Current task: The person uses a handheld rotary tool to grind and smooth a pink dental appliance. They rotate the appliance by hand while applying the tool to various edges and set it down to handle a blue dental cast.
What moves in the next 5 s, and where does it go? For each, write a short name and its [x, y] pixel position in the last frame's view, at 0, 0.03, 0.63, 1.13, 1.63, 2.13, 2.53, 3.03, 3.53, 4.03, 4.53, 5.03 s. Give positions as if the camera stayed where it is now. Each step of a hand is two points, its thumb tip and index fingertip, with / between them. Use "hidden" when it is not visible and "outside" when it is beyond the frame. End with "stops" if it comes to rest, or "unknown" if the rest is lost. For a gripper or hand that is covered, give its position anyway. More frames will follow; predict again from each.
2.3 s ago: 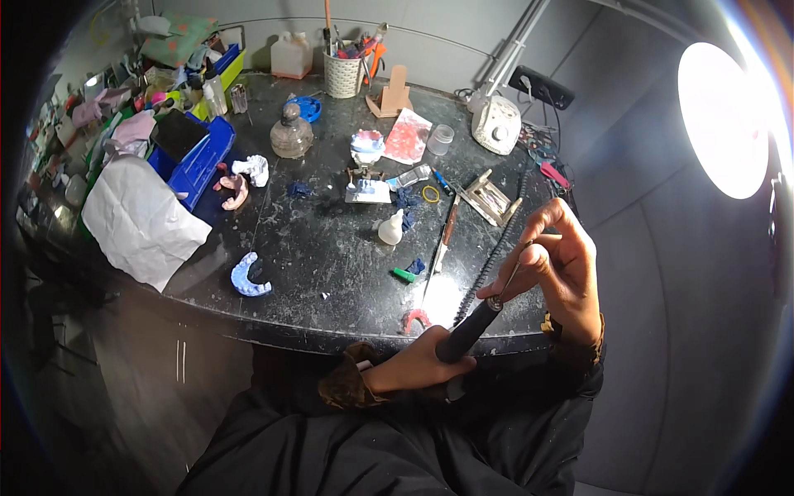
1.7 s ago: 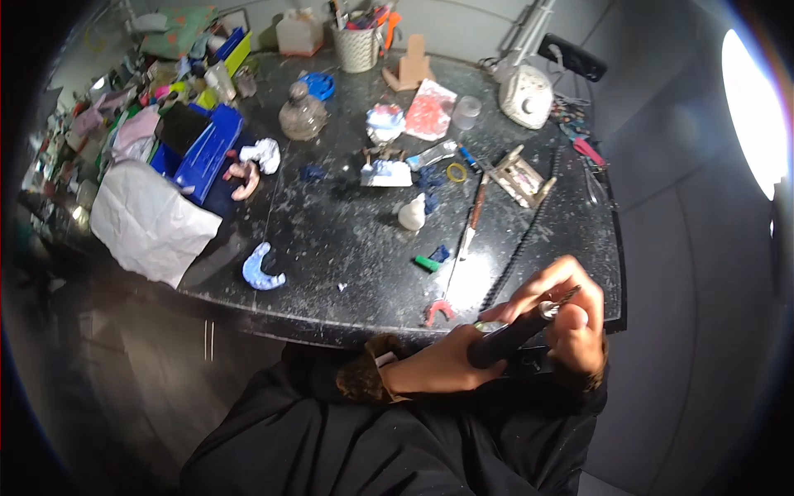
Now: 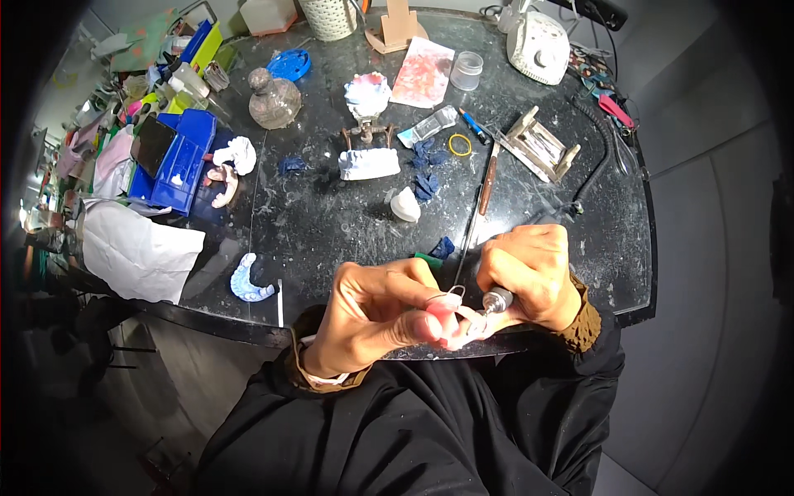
handheld rotary tool: [498, 300] [496, 299] [479, 316] [484, 309] [484, 302] [483, 298] [483, 298] [490, 293] [487, 317] [486, 295] [490, 295] [480, 275]
pink dental appliance: [452, 315] [450, 315] [447, 305] [451, 297] [449, 291] [452, 291] [453, 290] [450, 323] [451, 325] [452, 309] [454, 298] [440, 284]
left hand: [435, 332]/[447, 308] [436, 331]/[448, 307] [432, 313]/[443, 293] [435, 306]/[442, 290] [433, 305]/[439, 287] [429, 304]/[435, 289] [429, 302]/[432, 291] [432, 330]/[432, 307] [432, 330]/[435, 313] [430, 316]/[447, 301] [428, 312]/[446, 299] [424, 303]/[431, 297]
right hand: [457, 333]/[494, 285] [456, 331]/[494, 284] [451, 321]/[489, 288] [453, 317]/[492, 284] [460, 301]/[494, 278] [466, 300]/[492, 274] [478, 291]/[494, 276] [455, 341]/[482, 284] [455, 351]/[477, 296] [453, 337]/[481, 280] [453, 332]/[490, 276] [444, 320]/[485, 268]

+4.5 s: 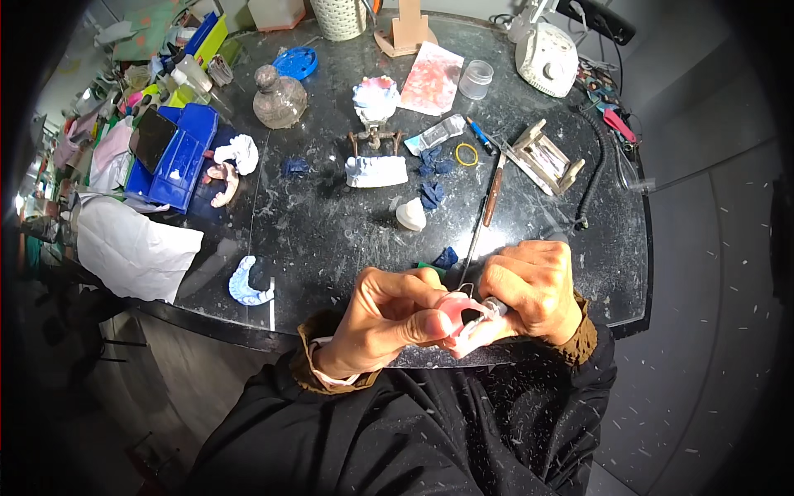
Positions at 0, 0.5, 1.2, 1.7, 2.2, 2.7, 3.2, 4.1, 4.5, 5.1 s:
handheld rotary tool: [494, 308] [485, 287] [481, 292] [484, 316] [484, 319] [480, 314] [484, 320] [484, 330] [487, 324] [490, 318]
pink dental appliance: [460, 311] [447, 297] [446, 298] [449, 309] [451, 310] [450, 306] [450, 311] [455, 345] [459, 352] [466, 347]
left hand: [436, 326]/[453, 312] [432, 316]/[439, 310] [430, 312]/[435, 309] [426, 322]/[439, 312] [431, 323]/[441, 318] [435, 318]/[444, 305] [431, 323]/[432, 316] [435, 349]/[438, 330] [430, 356]/[446, 332] [438, 349]/[451, 329]
right hand: [456, 343]/[494, 289] [448, 331]/[489, 280] [447, 328]/[487, 283] [449, 347]/[492, 300] [449, 344]/[494, 297] [449, 342]/[492, 294] [450, 335]/[496, 294] [458, 351]/[488, 306] [457, 360]/[480, 308] [459, 368]/[477, 311]

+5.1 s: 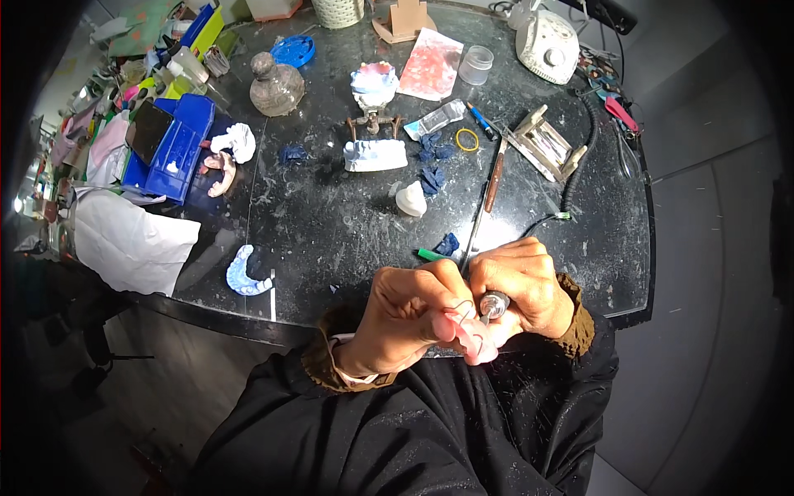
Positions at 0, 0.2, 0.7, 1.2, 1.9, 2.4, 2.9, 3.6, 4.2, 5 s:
handheld rotary tool: [494, 305] [500, 315] [503, 305] [506, 296] [511, 314] [513, 325] [510, 332] [510, 323] [510, 320] [508, 315]
pink dental appliance: [470, 335] [473, 336] [476, 332] [476, 322] [477, 334] [479, 341] [476, 344] [479, 332] [487, 329] [483, 317]
left hand: [441, 337]/[455, 316] [441, 334]/[457, 317] [447, 327]/[465, 315] [454, 317]/[476, 307] [455, 331]/[468, 320] [454, 348]/[457, 318] [448, 352]/[456, 321] [452, 350]/[449, 317] [460, 350]/[461, 324] [459, 324]/[456, 322]
right hand: [462, 357]/[481, 299] [465, 360]/[485, 302] [468, 355]/[487, 298] [470, 346]/[491, 289] [473, 344]/[500, 298] [481, 332]/[504, 299] [496, 323]/[506, 300] [484, 309]/[512, 291] [509, 305]/[517, 285] [504, 305]/[519, 289]

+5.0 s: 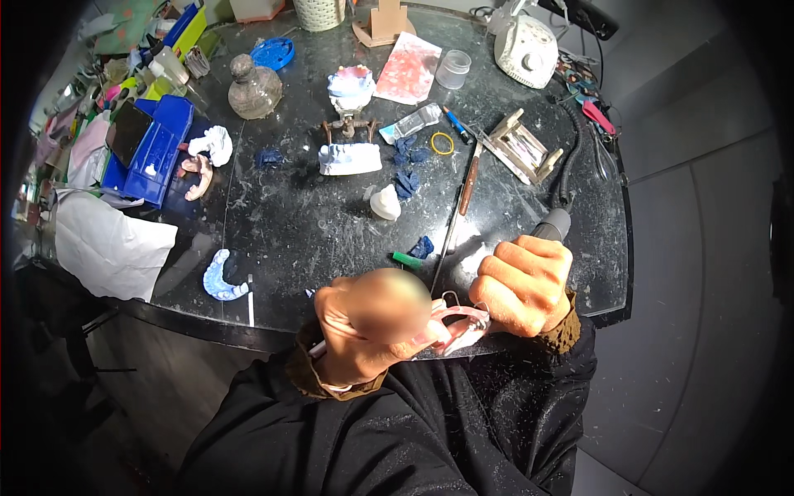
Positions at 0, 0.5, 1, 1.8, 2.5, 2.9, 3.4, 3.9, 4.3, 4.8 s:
handheld rotary tool: [483, 316] [504, 327] [524, 323] [461, 293] [462, 304] [461, 297] [464, 304] [470, 314] stops
pink dental appliance: [457, 319] [427, 297] [434, 313] [420, 314] [428, 325] [429, 330] [432, 332] [438, 334] [441, 326] [437, 327]
left hand: [433, 326]/[430, 324] [417, 321]/[413, 294] [429, 383]/[422, 284] [431, 371]/[418, 276] [446, 365]/[433, 295] [450, 357]/[438, 300] [452, 353]/[442, 306] [455, 346]/[452, 315] [452, 340]/[457, 315] [451, 340]/[451, 308]
right hand: [479, 306]/[493, 290] [439, 318]/[452, 286] [460, 299]/[463, 281] [427, 328]/[471, 275] [431, 321]/[466, 281] [429, 319]/[463, 283] [434, 316]/[464, 286] [441, 312]/[472, 287] [445, 306]/[473, 287] [451, 308]/[477, 286]

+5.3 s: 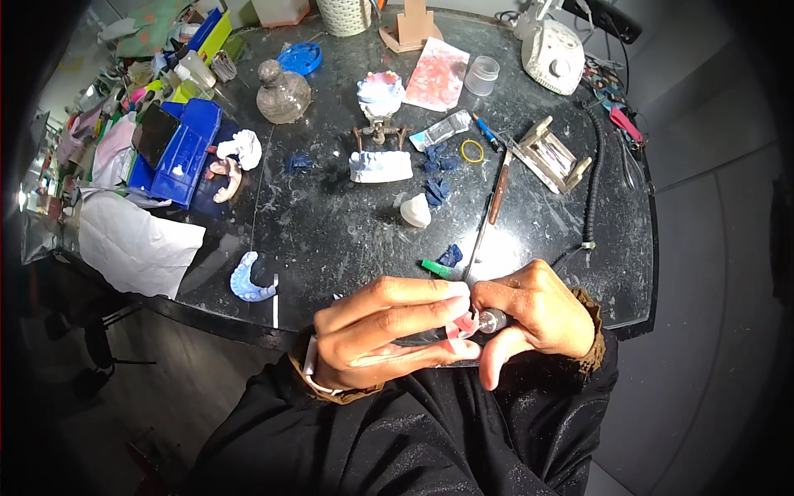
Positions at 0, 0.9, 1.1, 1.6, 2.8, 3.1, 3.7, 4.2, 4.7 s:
handheld rotary tool: [491, 320] [487, 348] [484, 348] [487, 352] [532, 343] [551, 343] [529, 325] [527, 335] [520, 336]
pink dental appliance: [463, 327] [454, 365] [455, 366] [453, 364] [447, 315] [468, 321] [495, 358] [496, 361] [489, 361]
left hand: [468, 348]/[462, 302] [440, 362]/[444, 349] [434, 364]/[424, 357] [440, 365]/[447, 352] [457, 323]/[435, 301] [460, 328]/[442, 323] [478, 382]/[456, 378] [482, 386]/[467, 381] [486, 384]/[463, 387]
right hand: [484, 389]/[483, 314] [475, 405]/[488, 334] [472, 403]/[483, 336] [474, 408]/[494, 340] [467, 350]/[466, 316] [484, 318]/[484, 303] [484, 377]/[502, 314] [478, 382]/[508, 322] [471, 373]/[503, 317]

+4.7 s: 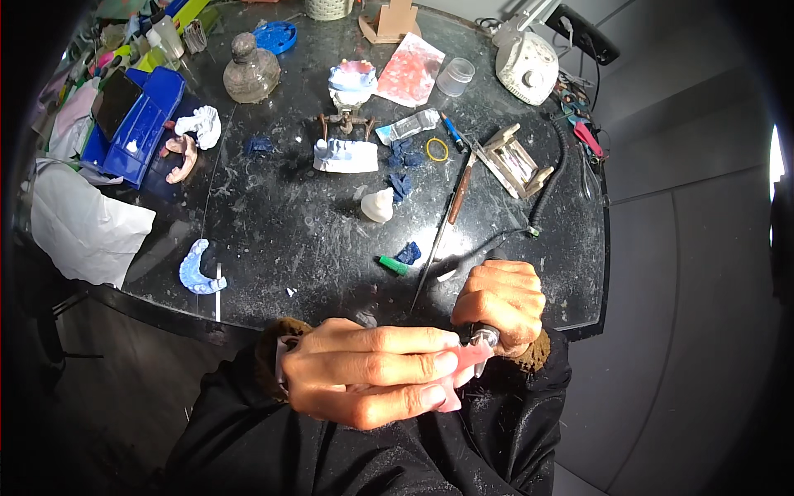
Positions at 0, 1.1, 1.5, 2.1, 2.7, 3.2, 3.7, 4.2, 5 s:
handheld rotary tool: [485, 336] [480, 343] [486, 340] [477, 343] [485, 342] [497, 333] [495, 337] [498, 336] [507, 320]
right hand: [437, 373]/[467, 317] [441, 360]/[464, 315] [443, 354]/[466, 314] [448, 345]/[463, 312] [446, 346]/[468, 312] [446, 349]/[474, 306] [450, 345]/[475, 308] [452, 343]/[477, 307] [460, 348]/[481, 296]

